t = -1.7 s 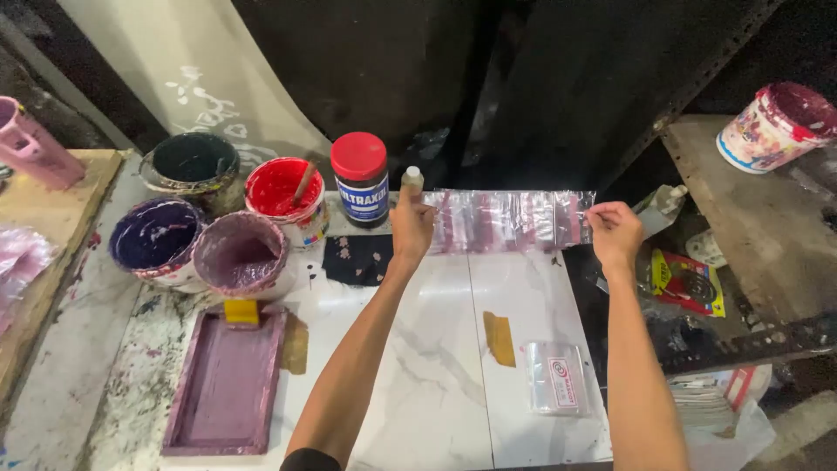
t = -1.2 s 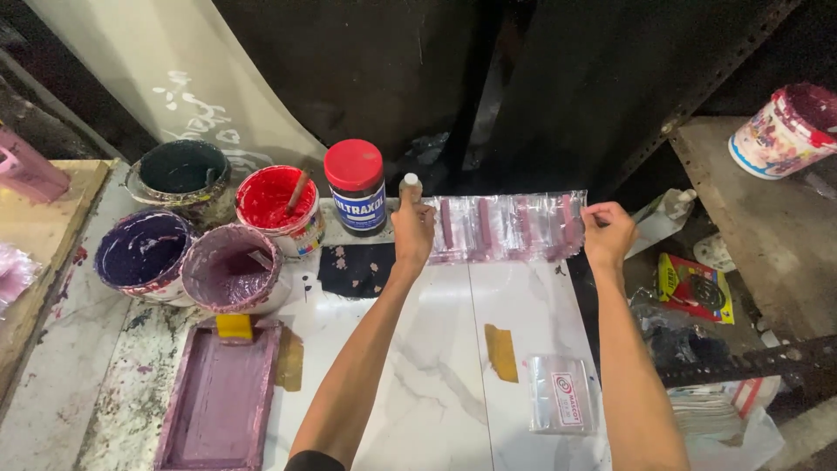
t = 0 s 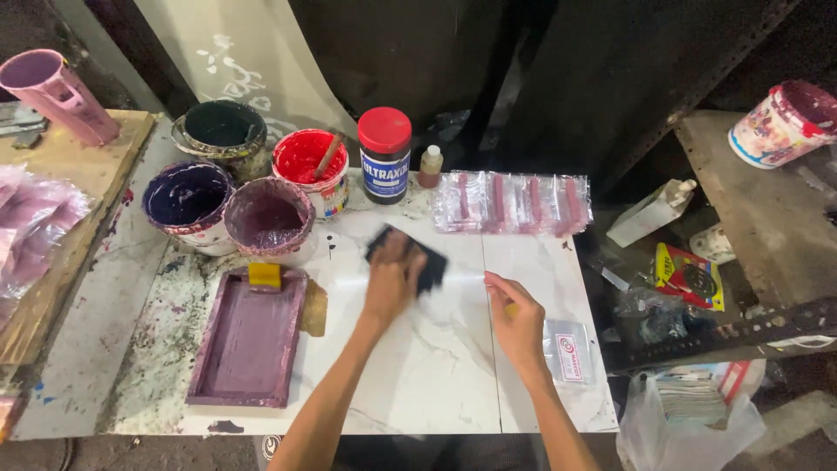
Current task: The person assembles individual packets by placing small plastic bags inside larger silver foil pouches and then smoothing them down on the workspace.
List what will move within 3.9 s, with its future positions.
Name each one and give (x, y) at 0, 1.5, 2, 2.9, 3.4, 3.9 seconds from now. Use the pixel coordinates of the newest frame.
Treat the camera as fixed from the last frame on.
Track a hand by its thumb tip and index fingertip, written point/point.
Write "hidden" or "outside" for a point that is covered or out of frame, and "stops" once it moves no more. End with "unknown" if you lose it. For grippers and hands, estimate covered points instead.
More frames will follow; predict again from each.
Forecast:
black floral cloth: (407, 259) (445, 349) (416, 305) (400, 303) (443, 338) (374, 295)
left hand: (424, 256)/(421, 247) (480, 352)/(495, 343) (445, 299)/(451, 288) (429, 294)/(419, 263) (429, 296)/(417, 273) (435, 274)/(423, 241)
right hand: (493, 293)/(485, 275) (509, 291)/(500, 276) (501, 292)/(493, 278) (480, 300)/(472, 285) (464, 304)/(452, 283) (360, 306)/(350, 277)

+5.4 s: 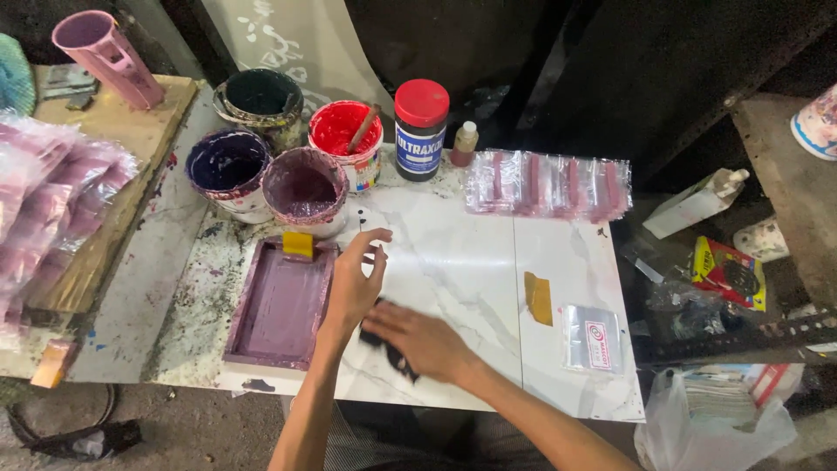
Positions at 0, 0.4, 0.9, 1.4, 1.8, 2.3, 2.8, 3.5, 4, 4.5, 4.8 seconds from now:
black floral cloth: (390, 340) (389, 364) (394, 360) (415, 303) (409, 330) (428, 319) (397, 353) (487, 289) (366, 346) (379, 318) (378, 285)
left hand: (379, 249)/(391, 236) (398, 255)/(408, 235) (406, 248)/(416, 231) (412, 275)/(428, 263) (423, 284)/(433, 271) (419, 270)/(425, 255) (406, 249)/(414, 229) (409, 266)/(416, 244) (408, 256)/(415, 238) (367, 243)/(374, 227) (351, 243)/(356, 226)
right hand: (393, 344)/(368, 323) (385, 365)/(363, 343) (387, 371)/(374, 331) (398, 306)/(406, 269) (395, 321)/(402, 296) (416, 323)/(408, 298) (387, 364)/(372, 333) (476, 287)/(482, 255) (350, 361)/(355, 341) (357, 312)/(355, 287) (372, 288)/(357, 262)

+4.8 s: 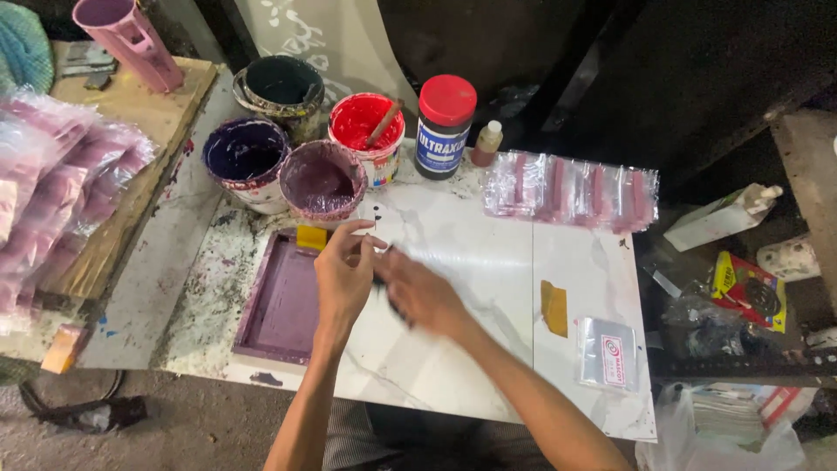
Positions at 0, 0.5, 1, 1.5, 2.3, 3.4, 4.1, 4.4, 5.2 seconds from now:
black floral cloth: (392, 285) (420, 345) (442, 285) (430, 220) (435, 210) stops
pack of small clear bags with red label: (607, 355) (607, 355) (607, 355) (607, 355) (607, 355) (480, 272) (464, 270) (467, 264) (472, 260)
left hand: (368, 243)/(375, 225) (419, 256)/(426, 238) (443, 277)/(457, 256) (449, 217)/(425, 194) (478, 231)/(461, 208) (460, 272)/(462, 274) (443, 265)/(447, 256) (436, 267)/(448, 265) (442, 270)/(450, 261)
right hand: (386, 288)/(372, 260) (407, 360)/(402, 315) (482, 257)/(485, 223) (512, 295)/(509, 284) (595, 333)/(621, 306) (485, 276)/(497, 260) (482, 277)/(478, 272) (485, 282)/(490, 274) (486, 281)/(492, 272)

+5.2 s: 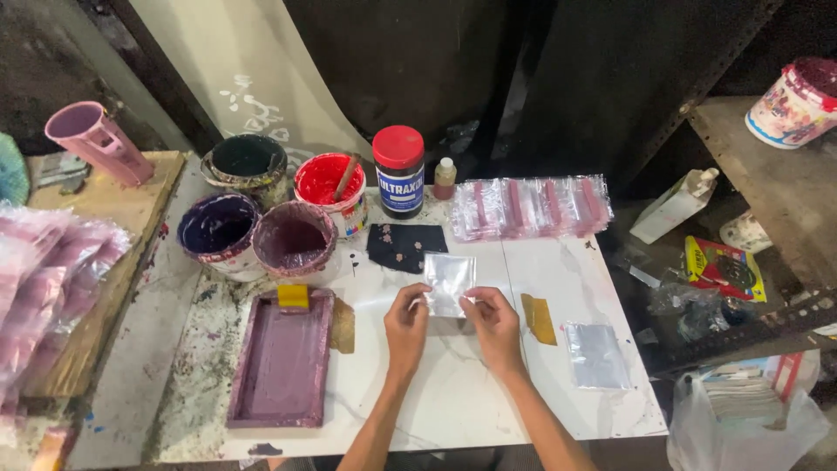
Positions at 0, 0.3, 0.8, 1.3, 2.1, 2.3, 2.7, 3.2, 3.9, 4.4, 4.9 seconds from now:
pack of small clear bags with red label: (449, 284) (466, 281) (466, 281) (455, 281) (456, 284) (463, 303) (462, 298) (461, 295) (471, 310) (472, 307) (477, 305)
left hand: (423, 299)/(428, 288) (447, 291)/(439, 278) (447, 287)/(444, 287) (438, 286)/(441, 287) (434, 294)/(438, 291) (434, 295)/(439, 291) (464, 303)/(449, 292) (459, 302)/(452, 298) (465, 309)/(465, 307) (465, 312)/(462, 312) (470, 314)/(470, 313)
right hand: (465, 301)/(469, 291) (480, 295)/(492, 280) (481, 293)/(489, 279) (471, 292)/(476, 278) (472, 296)/(466, 282) (475, 292)/(485, 290) (476, 296)/(489, 284) (475, 294)/(487, 276) (472, 295)/(466, 298) (468, 293)/(470, 298) (472, 290)/(478, 301)

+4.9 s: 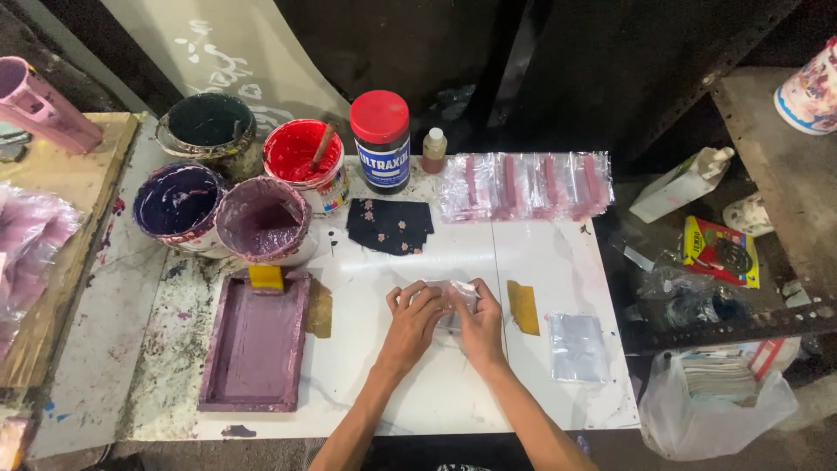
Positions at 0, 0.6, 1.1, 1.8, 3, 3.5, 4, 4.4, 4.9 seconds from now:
pack of small clear bags with red label: (452, 302) (453, 306) (453, 308) (438, 293) (443, 290) (462, 275) (446, 301) (449, 297) (424, 296)
left hand: (446, 309)/(446, 308) (450, 309)/(445, 306) (452, 314)/(453, 313) (431, 293)/(432, 295) (415, 291)/(418, 308) (404, 286)/(382, 278) (471, 330)/(426, 261) (434, 325)/(433, 249) (430, 318)/(421, 258)
right hand: (447, 292)/(452, 303) (451, 290)/(459, 299) (451, 290)/(458, 299) (450, 293)/(446, 279) (457, 291)/(460, 271) (480, 287)/(492, 272) (449, 300)/(450, 274) (469, 283)/(441, 275) (457, 292)/(457, 283)

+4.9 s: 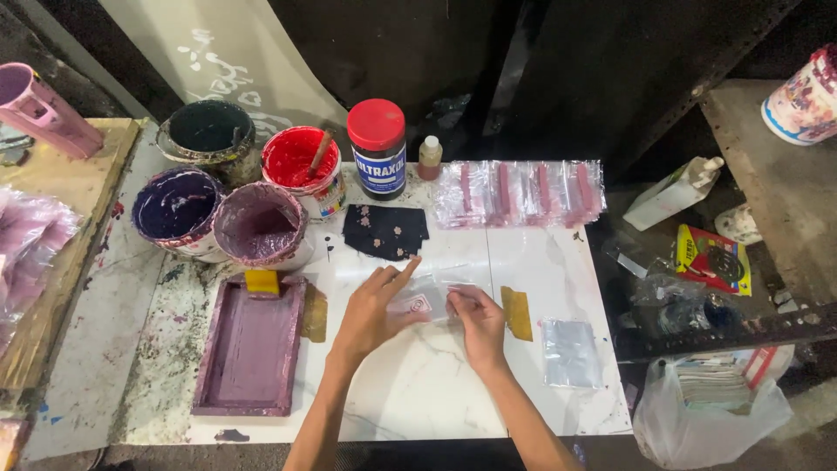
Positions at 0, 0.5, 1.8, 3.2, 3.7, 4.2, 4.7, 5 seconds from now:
pack of small clear bags with red label: (420, 300) (419, 295) (408, 287) (406, 288) (413, 296) (415, 299) (428, 290) (431, 294)
left hand: (425, 322)/(417, 262) (422, 287)/(420, 279) (417, 285)/(404, 265) (413, 283)/(399, 259) (418, 293)/(407, 266) stops
right hand: (453, 297)/(452, 287) (459, 291)/(467, 274) (454, 282)/(460, 289) (498, 282)/(474, 271) (464, 301)/(460, 291) (444, 305)/(446, 296) (462, 292)/(464, 283) (459, 299)/(461, 290)

